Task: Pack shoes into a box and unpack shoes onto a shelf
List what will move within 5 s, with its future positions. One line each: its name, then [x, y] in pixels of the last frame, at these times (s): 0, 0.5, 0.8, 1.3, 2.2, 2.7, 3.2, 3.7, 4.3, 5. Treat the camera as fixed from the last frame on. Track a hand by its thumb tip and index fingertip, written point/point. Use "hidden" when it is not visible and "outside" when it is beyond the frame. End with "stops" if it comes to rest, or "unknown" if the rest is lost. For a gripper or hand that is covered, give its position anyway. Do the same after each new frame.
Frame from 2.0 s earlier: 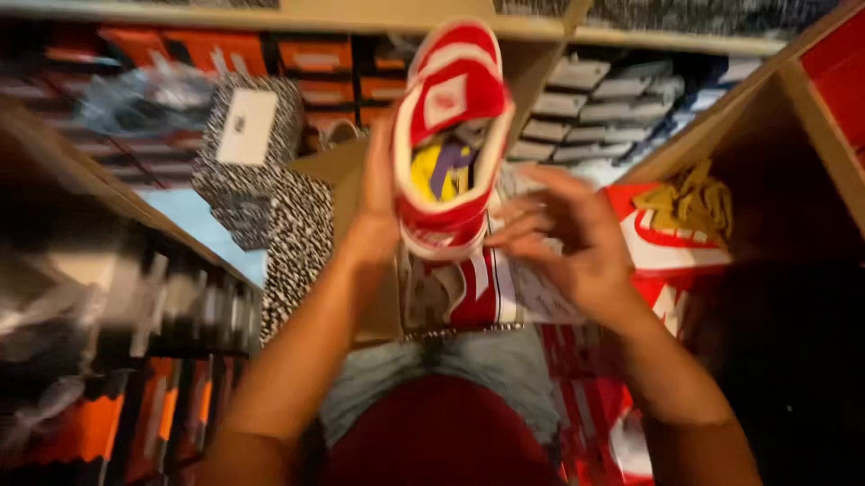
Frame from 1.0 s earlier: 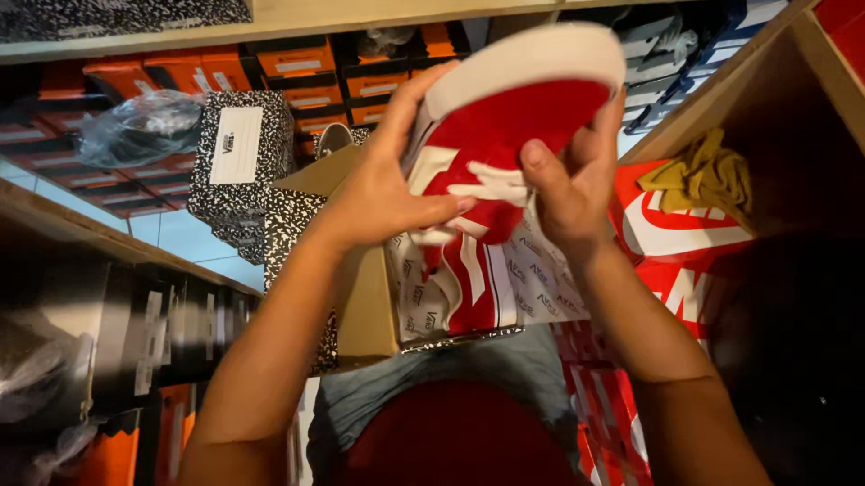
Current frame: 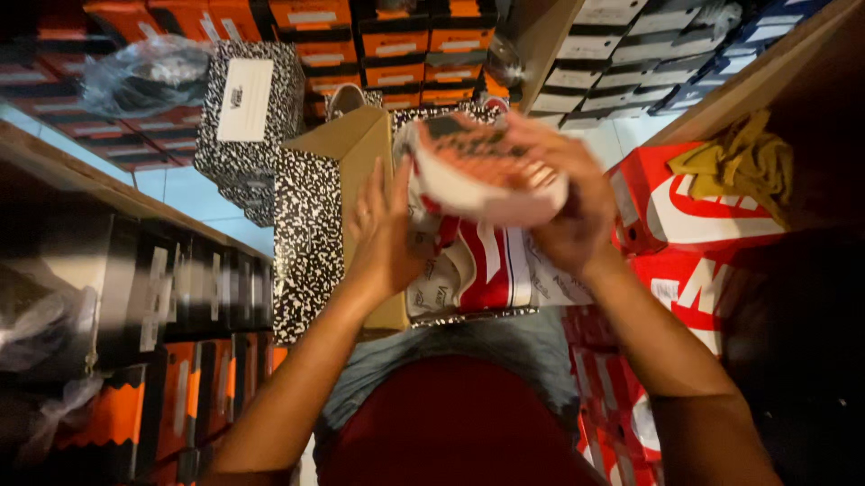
red Vans sneaker with white stripe: [484, 173] [428, 220] [446, 192] [418, 169] [424, 179] [438, 192] [440, 212] [440, 221] stops
red Vans sneaker with white stripe: [489, 257] [489, 257] [489, 257] [489, 257] [495, 212] [500, 214] [501, 215] [501, 219] [502, 221] [504, 226]
left hand: [433, 261]/[405, 165] [407, 282]/[397, 195] [373, 213]/[365, 164] [392, 161]/[391, 127] [413, 172]/[395, 137] [431, 191]/[409, 143] [445, 196]/[408, 166] [459, 227]/[403, 165] [466, 238]/[419, 169] [474, 241]/[444, 184]
right hand: [502, 204]/[522, 164] [443, 301]/[432, 304] [431, 305]/[415, 301] [515, 198]/[509, 200] [452, 266]/[451, 256] [460, 269]/[460, 251] [467, 266]/[461, 251] [473, 270]/[474, 262] [478, 271]/[475, 260] [483, 279]/[472, 256]

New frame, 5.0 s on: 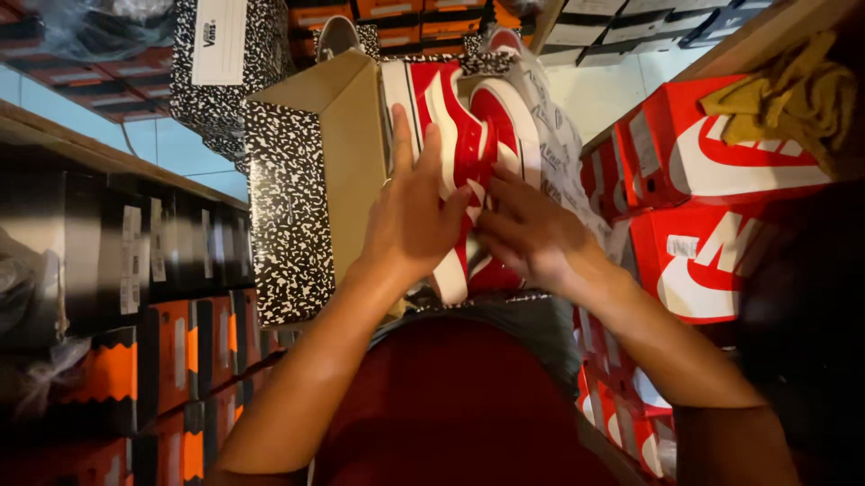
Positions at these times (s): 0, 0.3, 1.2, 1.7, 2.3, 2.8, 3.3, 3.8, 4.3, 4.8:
red Vans sneaker with white stripe: [432, 175] [437, 179] [431, 192] [424, 195] [430, 199] [422, 192] [425, 186] stops
red Vans sneaker with white stripe: [503, 182] [507, 181] [499, 200] stops
white Vans-printed tissue paper: [561, 155] [561, 155] [561, 155] [561, 155] [561, 155] [561, 155] [561, 155] [561, 155] [553, 187] [539, 196]
left hand: [467, 200]/[435, 135] [471, 204]/[437, 141] [463, 244]/[432, 170] [470, 245]/[426, 176] [466, 237]/[429, 201] [479, 287]/[452, 210] [474, 287]/[456, 200] [498, 288]/[478, 206] [490, 283]/[468, 201] [484, 287]/[464, 209]
right hand: [477, 243]/[465, 218] [482, 255]/[471, 229] [494, 262]/[477, 241] [403, 142]/[397, 112] [408, 133]/[408, 112] [420, 126]/[423, 123] [412, 107]/[414, 106] [515, 60]/[488, 49] [558, 181]/[556, 182] [567, 175]/[580, 166]

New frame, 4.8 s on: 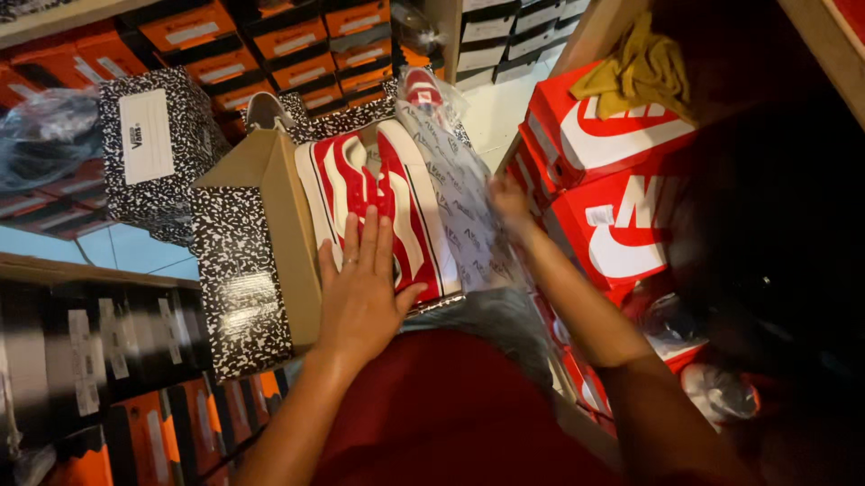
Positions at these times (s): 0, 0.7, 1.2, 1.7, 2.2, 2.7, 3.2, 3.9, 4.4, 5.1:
red Vans sneaker with white stripe: [345, 216] [343, 218] [340, 222] [315, 226] hidden hidden hidden hidden hidden hidden
white Vans-printed tissue paper: [466, 203] [456, 204] [463, 196] [483, 137] [326, 221] [343, 222] [345, 223] [333, 216] [329, 207] [324, 195]
left hand: [426, 294]/[388, 228] [424, 297]/[384, 229] [420, 288]/[372, 221] [335, 247]/[291, 187] [213, 241]/[258, 208] [276, 303]/[216, 256] [348, 346]/[350, 339] [344, 311]/[340, 299] [301, 309]/[260, 262] [358, 270]/[296, 238]
right hand: [485, 178]/[495, 167] [461, 161]/[458, 145] [470, 202]/[475, 214] [525, 106]/[523, 87] [285, 262]/[249, 206] [330, 95]/[323, 82] [290, 146]/[284, 120] [282, 108]/[270, 93] [282, 89]/[276, 73] [301, 62]/[300, 44]

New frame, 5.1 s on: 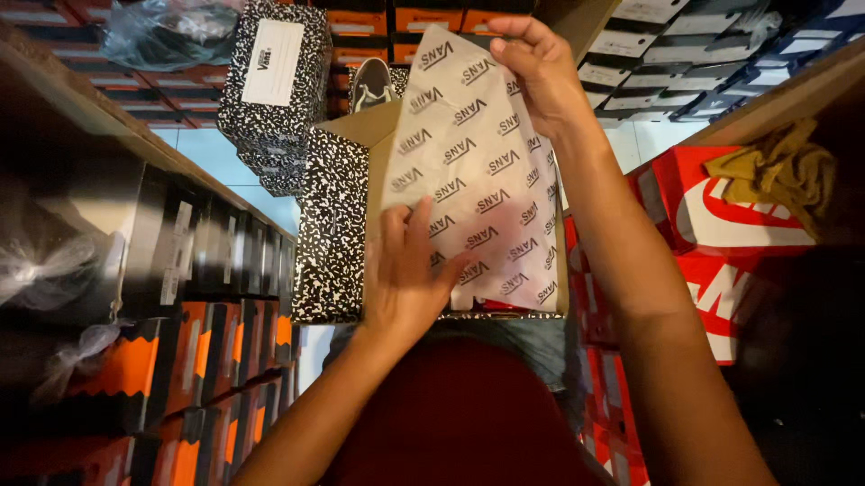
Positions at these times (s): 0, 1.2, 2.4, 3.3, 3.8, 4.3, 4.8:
white Vans-printed tissue paper: [470, 182] [476, 184] [498, 213] [497, 211] stops
left hand: [474, 263]/[427, 212] [456, 292]/[461, 287] [436, 325]/[443, 308] [472, 335]/[454, 308] [437, 308]/[445, 307] [454, 279]/[433, 258] [454, 290]/[440, 259]
right hand: [491, 51]/[494, 34] [485, 61]/[473, 55] [465, 115]/[454, 103] [451, 83]/[439, 78] [440, 93]/[439, 82] [429, 97]/[430, 81] [458, 81]/[474, 85]

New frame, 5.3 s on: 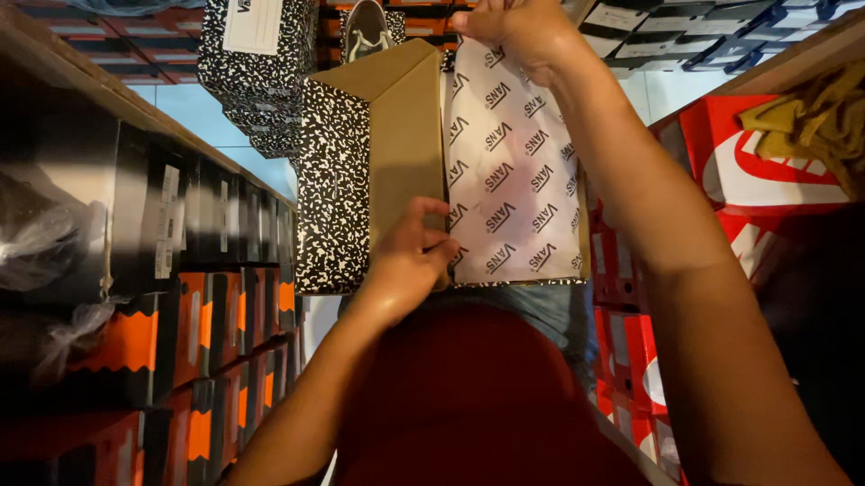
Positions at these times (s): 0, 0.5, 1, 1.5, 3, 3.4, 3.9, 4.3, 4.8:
white Vans-printed tissue paper: [514, 169] [512, 176] [517, 170] [521, 173] [574, 177] [549, 185] [542, 186] [541, 178] [545, 176]
left hand: [453, 255]/[448, 225] [457, 257]/[467, 231] [534, 273]/[504, 194] [505, 337]/[469, 250] [550, 130]/[496, 79] [521, 125]/[492, 79] [536, 121]/[504, 79] [550, 224]/[525, 134] [556, 226]/[510, 128]
right hand: [448, 22]/[487, 30] [429, 56]/[433, 31] [432, 61]/[429, 36] [458, 140]/[446, 101] [476, 285]/[477, 280] [524, 132]/[533, 91] [525, 107]/[519, 89] [533, 106]/[527, 85] [545, 316]/[525, 264]

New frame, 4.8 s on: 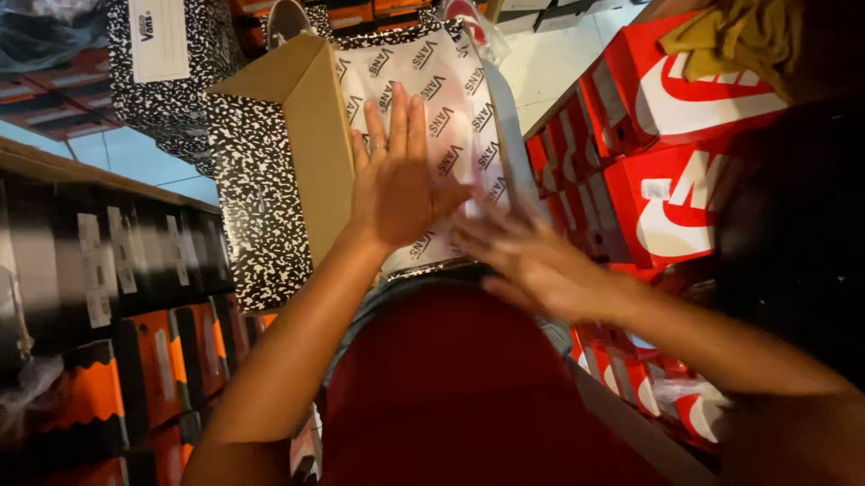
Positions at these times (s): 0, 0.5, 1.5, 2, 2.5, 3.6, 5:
black-and-white speckled Vans shoebox: [358, 165] [358, 165] [358, 165] [364, 172] [391, 139] [436, 156] [331, 182]
left hand: [484, 196]/[414, 106] [475, 219]/[417, 108] [288, 205]/[235, 165] [155, 251]/[241, 229] [195, 278]/[301, 157] [493, 71]/outside [179, 65]/[214, 113]
right hand: [488, 288]/[452, 242] [461, 139]/[441, 107] [436, 176]/[426, 94] [434, 262]/[406, 166] [516, 189]/[501, 106] [514, 101]/[500, 75] [477, 202]/[456, 178]

